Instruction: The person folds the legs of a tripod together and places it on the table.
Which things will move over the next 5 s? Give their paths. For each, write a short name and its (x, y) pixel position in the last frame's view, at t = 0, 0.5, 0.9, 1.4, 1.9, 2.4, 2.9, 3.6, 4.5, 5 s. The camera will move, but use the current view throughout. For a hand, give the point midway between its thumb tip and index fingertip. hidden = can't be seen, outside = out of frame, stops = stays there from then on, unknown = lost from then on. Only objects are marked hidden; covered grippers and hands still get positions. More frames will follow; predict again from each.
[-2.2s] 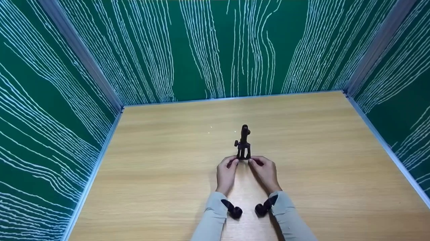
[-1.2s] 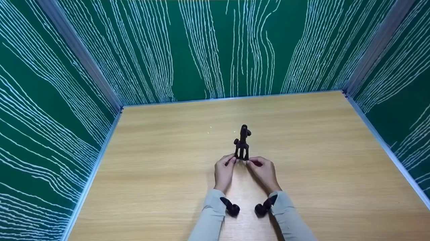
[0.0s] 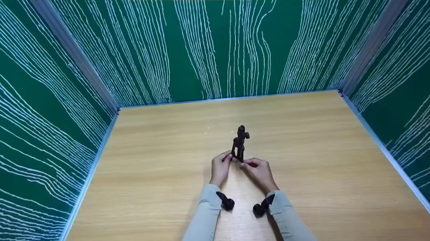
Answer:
left hand: (241, 152) (242, 151) (243, 151) (243, 151) (241, 153) (245, 157) (249, 159) (251, 159) (249, 160) (247, 158)
right hand: (250, 162) (249, 163) (249, 165) (249, 164) (252, 159) (258, 153) stops

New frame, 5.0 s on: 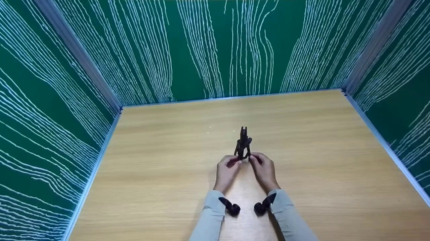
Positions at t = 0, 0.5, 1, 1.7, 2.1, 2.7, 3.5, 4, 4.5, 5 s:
left hand: (249, 157) (246, 156) (246, 155) (246, 155) (246, 156) (245, 153) (251, 127) (253, 126) (254, 126) (243, 123)

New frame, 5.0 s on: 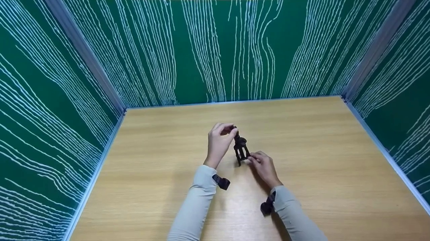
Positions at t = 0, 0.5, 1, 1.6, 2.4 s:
small black tripod: (240, 145) (239, 145) (237, 148) (236, 152) (235, 154)
left hand: (244, 126) (231, 130) (224, 141) (222, 148) (223, 151)
right hand: (257, 155) (264, 150) stops

